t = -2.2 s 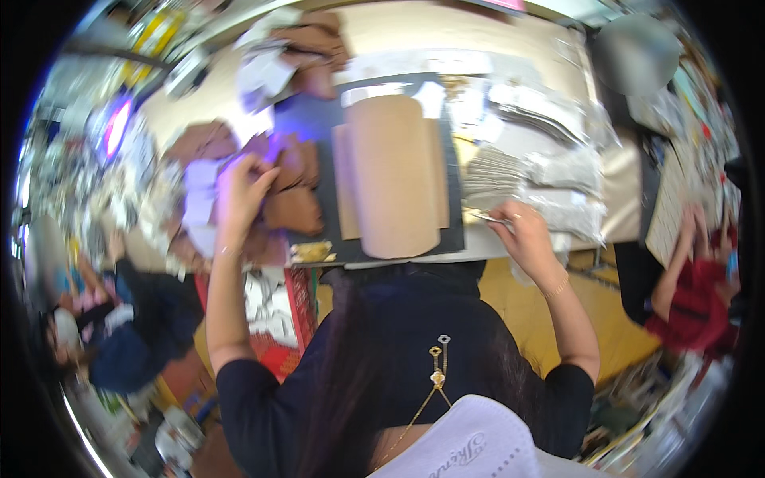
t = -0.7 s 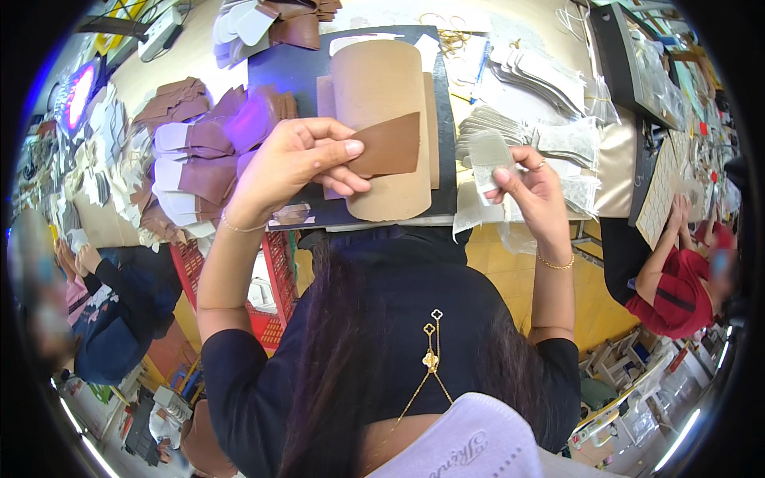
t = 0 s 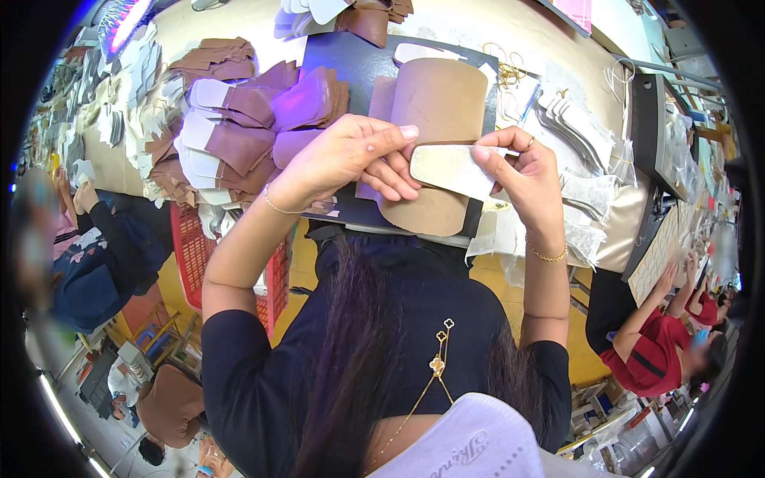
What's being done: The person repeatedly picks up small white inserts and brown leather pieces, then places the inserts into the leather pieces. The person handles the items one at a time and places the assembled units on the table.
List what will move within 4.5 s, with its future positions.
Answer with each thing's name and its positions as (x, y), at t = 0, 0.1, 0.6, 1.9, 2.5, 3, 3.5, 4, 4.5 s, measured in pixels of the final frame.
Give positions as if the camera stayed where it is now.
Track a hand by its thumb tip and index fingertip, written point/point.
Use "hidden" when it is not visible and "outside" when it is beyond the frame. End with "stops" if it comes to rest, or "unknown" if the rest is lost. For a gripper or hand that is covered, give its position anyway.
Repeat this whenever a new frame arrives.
brown leather piece: (409, 158) (409, 158) (440, 162) (413, 11) hidden hidden hidden hidden hidden
white insert: (452, 168) (452, 168) (443, 161) (421, 7) (419, 46) stops
brown leather piece: (293, 147) (293, 147) (293, 147) (293, 147) (293, 147) (310, 148) (310, 147) (305, 159) (445, 254)
white insert: hidden hidden hidden (483, 227) (525, 220) (511, 202) (504, 227) (484, 228) (480, 214)
left hand: (411, 125)/(409, 161) (413, 127)/(411, 161) (417, 152)/(409, 159) outside/(377, 8) (300, 117)/(290, 104) (287, 146)/(280, 127) (282, 146)/(275, 140) (280, 176)/(268, 171) (389, 280)/(386, 248)
right hand: (474, 149)/(477, 146) (475, 148)/(477, 145) (465, 140)/(478, 136) (471, 239)/(498, 230) (528, 228)/(528, 221) (510, 215)/(514, 204) (511, 223)/(528, 233) (499, 223)/(520, 227) (497, 221)/(516, 220)

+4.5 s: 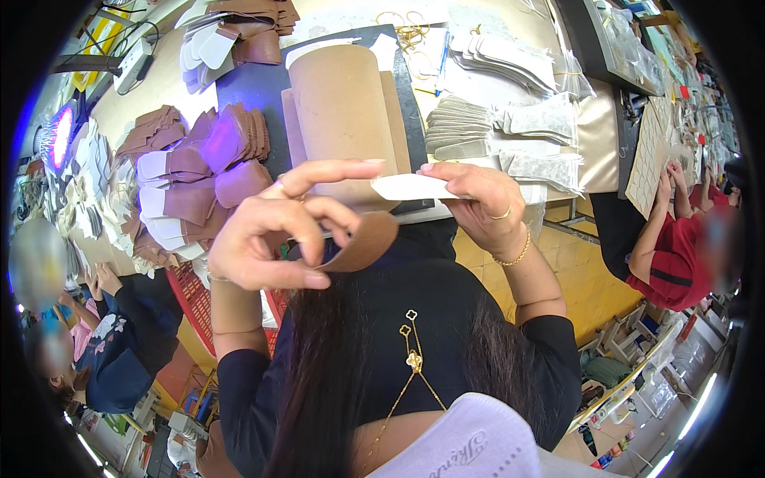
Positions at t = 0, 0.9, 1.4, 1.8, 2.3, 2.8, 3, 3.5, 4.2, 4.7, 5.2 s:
brown leather piece: (362, 244) (316, 170) (343, 168) (355, 163) (333, 180) (321, 100) (300, 23) hidden hidden hidden hidden
white insert: (414, 188) (382, 158) (376, 160) (366, 161) (334, 168) (323, 95) (305, 15) (312, 50) stops
white insert: hidden hidden hidden hidden hidden (474, 151) (464, 153) (462, 164) (476, 172) (458, 167) (453, 169)
left hand: (320, 286)/(306, 257) (309, 135)/(327, 170) (325, 149)/(331, 173) (329, 165)/(324, 176) (323, 167)/(318, 178) (271, 107)/(274, 120) (265, 26)/(271, 39) (216, 131)/(208, 126) (233, 188)/(225, 176) (227, 192)/(218, 184) (224, 194)/(216, 180)
right hand: (437, 189)/(448, 180) (396, 146)/(415, 146) (390, 146)/(409, 147) (386, 144)/(413, 149) (349, 246)/(324, 152) (451, 167)/(482, 139) (460, 164)/(491, 139) (476, 170)/(482, 166) (481, 174)/(492, 171) (469, 176)/(476, 170) (463, 177)/(470, 169)

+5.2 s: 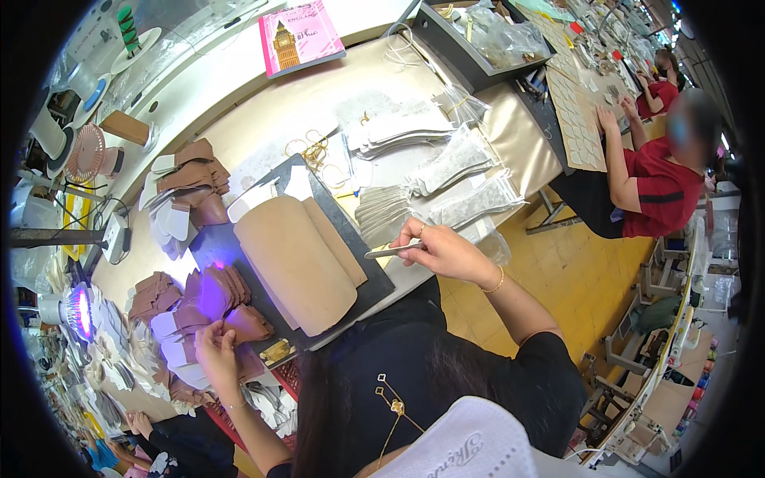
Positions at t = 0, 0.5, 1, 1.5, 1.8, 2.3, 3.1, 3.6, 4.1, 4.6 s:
brown leather piece: (245, 324) (247, 325) (241, 329) (296, 285) (286, 287) (295, 290) (278, 268) (266, 252) hidden hidden
white insert: (392, 251) (388, 254) (386, 252) (373, 227) (328, 271) (319, 275) (314, 257) (270, 246) (241, 209) (241, 209)
left hand: (231, 335)/(220, 325) (226, 330)/(219, 327) (236, 363)/(228, 360) (272, 276)/(275, 281) (262, 277)/(288, 292) (276, 281)/(292, 291) (281, 289)/(289, 294) (231, 261)/(243, 267) (216, 224)/(215, 229) (214, 302)/(200, 293)
right hand: (403, 253)/(406, 244) (399, 257)/(404, 249) (398, 255)/(402, 246) (389, 220)/(383, 213) (335, 254)/(346, 250) (325, 255)/(338, 252) (319, 348)/(273, 293) (397, 247)/(385, 222) (408, 227)/(396, 222) (418, 229)/(406, 226)

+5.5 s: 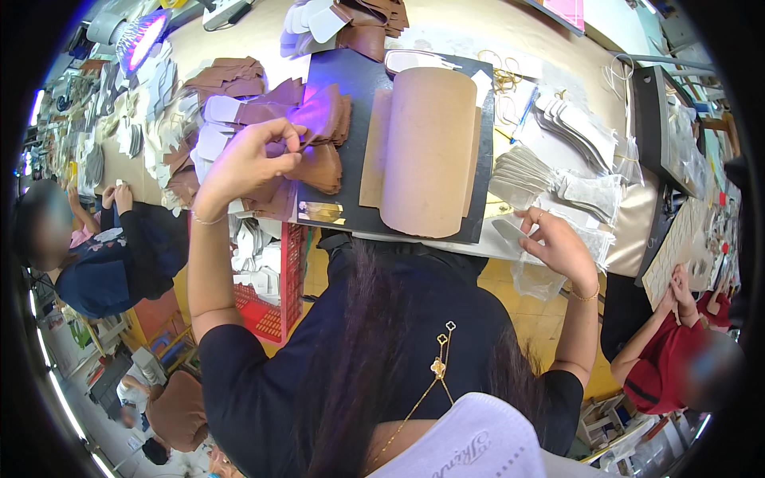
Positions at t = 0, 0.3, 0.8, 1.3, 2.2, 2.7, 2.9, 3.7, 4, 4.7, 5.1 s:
brown leather piece: (316, 117) (321, 138) (265, 86) (244, 88) (414, 149) (406, 154) (392, 154) (429, 166) (426, 147) (416, 91) (413, 60)
white insert: (512, 229) (506, 218) (504, 209) (503, 210) (517, 182) (449, 164) (437, 163) (431, 162) (467, 146) (422, 85) (417, 55)
left hand: (295, 156)/(290, 149) (314, 148)/(305, 136) (254, 94)/(241, 89) (236, 93)/(227, 91) (398, 133)/(393, 131) (403, 116)/(391, 151) (405, 118)/(402, 153) (410, 148)/(400, 153) (403, 146)/(397, 149) (367, 79)/(373, 87) (398, 45)/(388, 54)
right hand: (523, 242)/(533, 233) (519, 231)/(526, 221) (515, 221)/(521, 214) (512, 221)/(518, 214) (534, 188)/(531, 174) (475, 152)/(481, 142) (460, 149)/(468, 141) (454, 148)/(477, 129) (396, 223)/(400, 142) (501, 207)/(516, 184) (516, 201)/(523, 181)

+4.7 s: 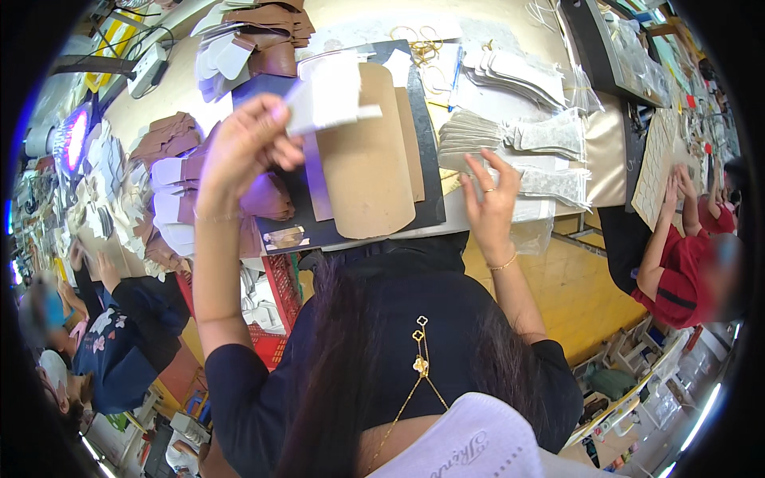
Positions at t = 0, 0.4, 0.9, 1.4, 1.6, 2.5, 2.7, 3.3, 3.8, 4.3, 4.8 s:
brown leather piece: (325, 102) (327, 66) hidden hidden hidden hidden hidden hidden hidden hidden hidden
white insert: (326, 94) (328, 61) (321, 66) stops
brown leather piece: (268, 197) (268, 197) (262, 200) (262, 199) (261, 198) (246, 233) (307, 215) (342, 179) (351, 196) (375, 180) (371, 179)
white insert: hidden (460, 161) (463, 174) (472, 199) (473, 195) (439, 157) (440, 152) (389, 177) (379, 178) (374, 175) (373, 175)
left hand: (277, 107)/(288, 112) (307, 58)/(302, 70) (247, 195)/(237, 183) (248, 200)/(239, 190) (250, 199)/(240, 193) (247, 241)/(233, 242) (277, 230)/(258, 226) (332, 146)/(343, 178) (343, 159)/(347, 182) (346, 172)/(343, 181) (334, 172)/(335, 180)
right hand: (460, 182)/(467, 155) (477, 170)/(475, 149) (486, 178)/(479, 169) (487, 205)/(496, 192) (486, 201)/(499, 190) (458, 153)/(459, 129) (465, 146)/(464, 129) (417, 165)/(420, 157) (408, 163)/(411, 159) (385, 213)/(399, 134) (431, 220)/(429, 147)

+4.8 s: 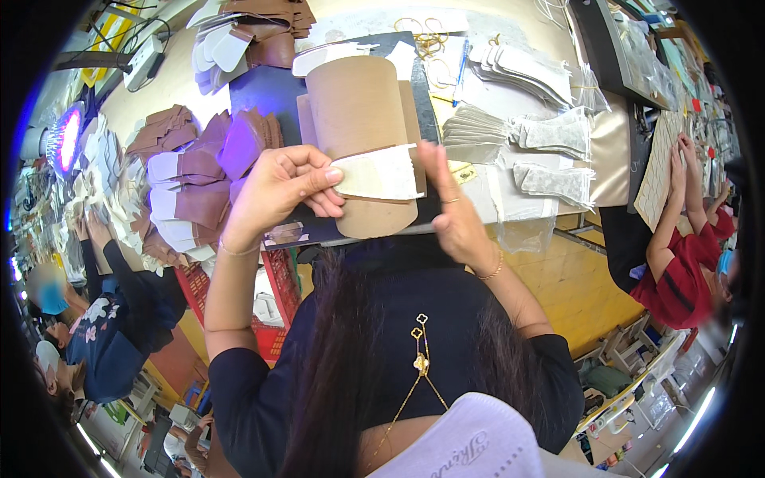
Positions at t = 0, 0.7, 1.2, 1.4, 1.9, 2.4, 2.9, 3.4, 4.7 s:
brown leather piece: (373, 177) (322, 61) hidden hidden hidden hidden hidden hidden hidden
white insert: (375, 173) (318, 57) stops
brown leather piece: (245, 141) (245, 141) (243, 144) (244, 143) (248, 142) (268, 165) (341, 180) (327, 183) hidden
white insert: hidden (466, 158) (464, 163) (477, 164) (478, 163) (475, 144) (407, 171) (387, 175) (400, 141)
left hand: (335, 168)/(335, 176) (296, 52)/(286, 66) (243, 158)/(229, 147) (243, 158)/(227, 148) (246, 156)/(235, 152) (275, 184)/(268, 180) (342, 162)/(351, 173) (320, 141)/(348, 179) (347, 166)/(344, 178)
right hand: (434, 220)/(433, 143) (476, 162)/(468, 152) (486, 167)/(482, 160) (485, 170)/(484, 158) (482, 171)/(488, 164) (497, 145)/(493, 128) (431, 156)/(437, 157) (407, 156)/(417, 157) (357, 256)/(327, 180)

